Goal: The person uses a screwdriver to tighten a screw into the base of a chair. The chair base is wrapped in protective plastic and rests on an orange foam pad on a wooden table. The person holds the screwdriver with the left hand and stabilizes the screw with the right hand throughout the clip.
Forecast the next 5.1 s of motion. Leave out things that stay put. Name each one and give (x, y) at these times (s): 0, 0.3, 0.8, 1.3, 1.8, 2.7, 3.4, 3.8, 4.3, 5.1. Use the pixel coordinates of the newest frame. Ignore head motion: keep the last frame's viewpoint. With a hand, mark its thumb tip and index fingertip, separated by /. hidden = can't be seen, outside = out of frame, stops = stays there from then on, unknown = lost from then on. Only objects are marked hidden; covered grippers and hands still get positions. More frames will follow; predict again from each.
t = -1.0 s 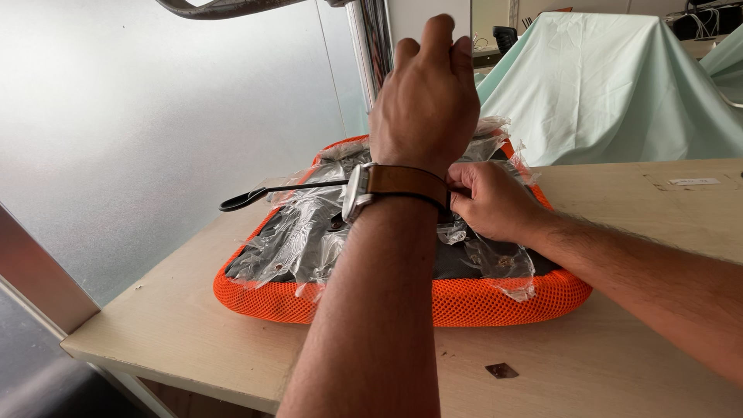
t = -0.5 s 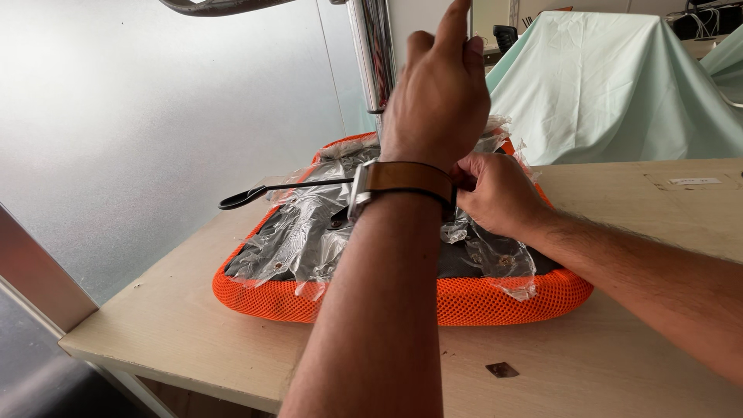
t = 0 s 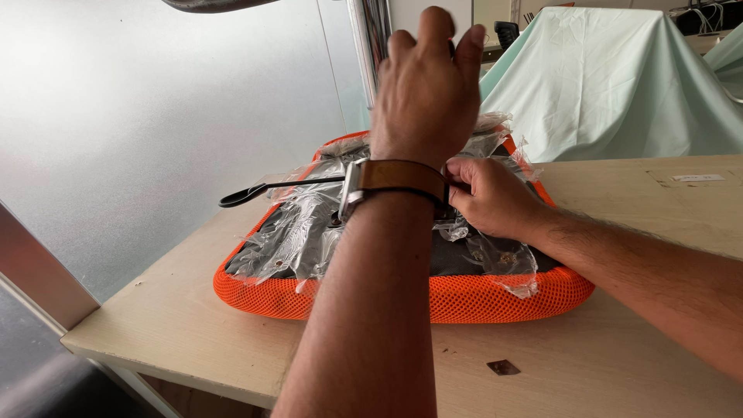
black-handled screwdriver: (452, 50) (463, 53) (461, 56) (469, 55) (469, 48) hidden (473, 55) (469, 54) (480, 55) hidden
left hand: (473, 37)/(447, 41) (491, 53)/(463, 47) (486, 45)/(456, 54) (493, 43)/(477, 23) (484, 52)/(462, 31) (495, 35)/(491, 21) (498, 62)/(464, 48) (482, 69)/(461, 44) (508, 51)/(469, 43) (471, 89)/(471, 56)
right hand: (441, 192)/(437, 194) (440, 199)/(434, 191) (440, 193)/(434, 189) (438, 182)/(439, 170) (444, 190)/(433, 179) (438, 175)/(449, 167) (437, 179)/(440, 170) (443, 182)/(433, 182) (435, 190)/(445, 191) (437, 217)/(441, 207)

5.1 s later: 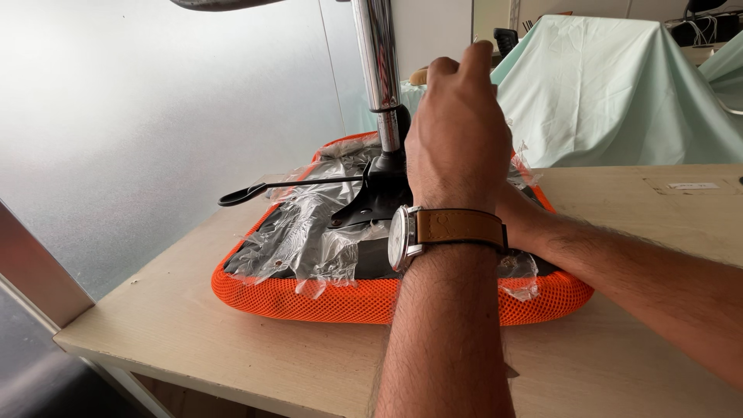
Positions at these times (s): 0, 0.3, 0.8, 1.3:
left hand: (480, 89)/(482, 55) (474, 101)/(470, 37) (455, 77)/(426, 38) (457, 71)/(427, 30)

